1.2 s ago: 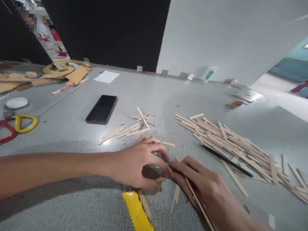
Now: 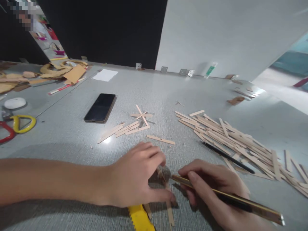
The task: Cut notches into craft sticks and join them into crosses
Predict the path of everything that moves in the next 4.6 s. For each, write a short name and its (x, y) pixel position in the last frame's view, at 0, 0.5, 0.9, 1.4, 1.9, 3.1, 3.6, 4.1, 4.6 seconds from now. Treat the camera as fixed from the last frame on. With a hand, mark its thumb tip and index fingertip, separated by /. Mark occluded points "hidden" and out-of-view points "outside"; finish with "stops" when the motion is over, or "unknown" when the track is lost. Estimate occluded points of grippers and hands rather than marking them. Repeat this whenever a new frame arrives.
slim yellow and black utility knife: (229, 198) (223, 192) (221, 177) (215, 166) (212, 152) (224, 150) (239, 188) (213, 193) (213, 194)
large yellow cutter with toothed grip: (140, 217) (140, 217) (140, 217) (140, 217) (140, 217) (143, 216) (137, 208) stops
notched craft stick: (165, 182) (168, 183) (165, 173) (165, 171) (167, 170) (166, 173) (165, 174) (164, 175) (161, 178)
left hand: (177, 203)/(162, 172) (162, 174)/(165, 178) (175, 227)/(177, 191) (169, 229)/(176, 188) (176, 193)/(167, 149) (175, 192)/(175, 162) (164, 203)/(178, 171) (162, 200)/(176, 178) (161, 197)/(173, 178)
right hand: (184, 170)/(183, 191) (184, 164)/(188, 188) (195, 157)/(185, 153) (204, 157)/(190, 142) (205, 149)/(197, 137) (192, 175)/(202, 146) (189, 164)/(189, 189) (170, 166)/(175, 190) (167, 169)/(177, 189)

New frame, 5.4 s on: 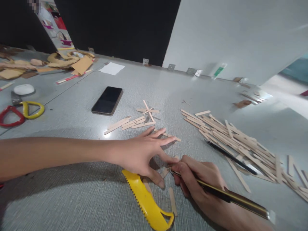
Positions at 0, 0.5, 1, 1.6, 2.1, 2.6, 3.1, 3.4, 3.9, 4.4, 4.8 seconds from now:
slim yellow and black utility knife: (220, 192) (230, 182) (216, 191) (185, 202) (187, 202) (188, 203) (194, 204) (189, 203) (190, 204) (187, 204) (188, 202)
notched craft stick: (166, 171) (164, 165) (174, 174) (173, 171) (172, 170) (173, 171) (170, 172) stops
left hand: (164, 190)/(181, 171) (158, 184)/(182, 159) (163, 163)/(163, 168) (167, 166)/(154, 173) stops
right hand: (177, 162)/(181, 185) (185, 157)/(189, 174) (183, 167)/(179, 167) (180, 196)/(177, 205) (184, 190)/(178, 204) (180, 188)/(175, 198) (176, 182)/(181, 199) (177, 188)/(177, 203) (178, 191)/(177, 206) (177, 188)/(176, 205) (174, 185)/(175, 198)

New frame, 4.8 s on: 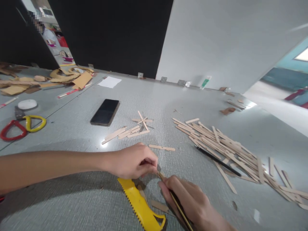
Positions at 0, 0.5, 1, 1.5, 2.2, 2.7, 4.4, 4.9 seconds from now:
slim yellow and black utility knife: (177, 203) (206, 193) (202, 189) (190, 192) (190, 194) (191, 190) hidden hidden
notched craft stick: (161, 175) (164, 174) (164, 167) (157, 165) (160, 168) (160, 165) (171, 176) (171, 175)
left hand: (158, 172)/(146, 177) (157, 170)/(150, 176) (160, 166)/(156, 174) (163, 171)/(160, 171) (159, 173)/(159, 173) (163, 156)/(159, 163) (164, 178)/(162, 179) (169, 167)/(159, 172)
right hand: (165, 189)/(166, 202) (192, 175)/(180, 166) (171, 169)/(165, 166) (165, 169)/(166, 182) (166, 170)/(168, 190) (165, 167)/(168, 186) unknown

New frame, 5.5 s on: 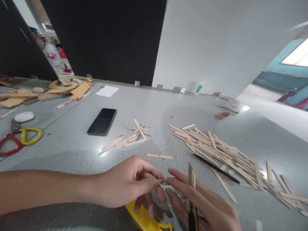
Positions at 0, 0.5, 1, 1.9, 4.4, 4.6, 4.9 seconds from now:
slim yellow and black utility knife: (193, 202) (184, 205) (199, 199) hidden hidden hidden (204, 207)
notched craft stick: (162, 182) (161, 188) (166, 191) (168, 185) (163, 177) (162, 177) (151, 161)
left hand: (162, 179)/(167, 188) (168, 185)/(170, 206) (168, 190)/(166, 198) (159, 187)/(167, 190) (172, 182)/(168, 194) (173, 186)/(170, 197) (159, 157)/(158, 171)
right hand: (177, 192)/(169, 183) (173, 194)/(165, 186) (180, 171)/(177, 181) unknown

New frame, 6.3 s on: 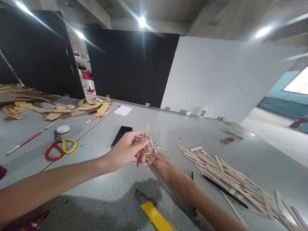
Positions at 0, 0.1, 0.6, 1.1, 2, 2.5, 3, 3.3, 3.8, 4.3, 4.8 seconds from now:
notched craft stick: (147, 139) (149, 138) (149, 138) (155, 146) (165, 167) (166, 169) (155, 163) (153, 159) (162, 160) (164, 164) (165, 168)
thin wooden craft stick: hidden hidden (161, 173) (161, 158) (170, 151) (171, 153) (176, 149) (172, 152) (173, 150) (172, 151) (171, 154)
flat wooden craft stick: hidden (150, 168) (168, 175) stops
left hand: (153, 138)/(152, 143) (153, 138)/(153, 143) (154, 140)/(152, 143) (158, 152)/(155, 160) (168, 173)/(163, 182) (169, 177)/(164, 184) (162, 163)/(159, 171) (162, 161)/(157, 168) (163, 164)/(159, 177) (166, 168)/(158, 184) (168, 172)/(161, 186)
right hand: (148, 166)/(143, 160) (146, 167)/(145, 159) (154, 167)/(152, 165) (176, 166)/(168, 166) (182, 159)/(174, 154) (181, 161)/(174, 156) (181, 158)/(180, 153) (175, 167)/(169, 165) (178, 160)/(172, 154) (180, 159)/(175, 154) (177, 163)/(174, 161)

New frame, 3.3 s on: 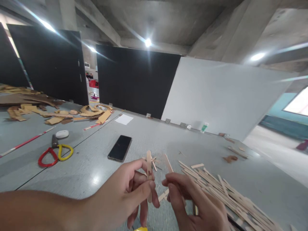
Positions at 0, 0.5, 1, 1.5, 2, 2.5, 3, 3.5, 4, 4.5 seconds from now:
notched craft stick: (150, 175) (159, 176) (161, 181) (162, 185) (160, 186) (150, 200) (147, 208) stops
thin wooden craft stick: (170, 168) (171, 166) (170, 166) (169, 170) (167, 170) (176, 156) (153, 170) (145, 165) (145, 167) (151, 176)
flat wooden craft stick: (163, 195) (163, 195) (163, 195) (163, 195) (163, 195) (163, 195) (163, 195) (164, 193) (166, 184) (177, 200)
left hand: (159, 178)/(154, 185) (160, 181)/(156, 197) (163, 186)/(154, 204) (165, 191)/(157, 207) (163, 192)/(156, 206) (144, 201)/(144, 207) (157, 169)/(154, 182) (151, 161)/(147, 169) (152, 167)/(150, 170) (156, 180)/(158, 178)
right hand: (172, 185)/(166, 182) (176, 178)/(171, 170) (178, 177)/(173, 171) (175, 180)/(172, 178) (174, 181)/(171, 181) (182, 160)/(178, 165) (156, 179)/(156, 184) (169, 190)/(168, 191) (171, 180)/(170, 186) (181, 180)/(178, 189)

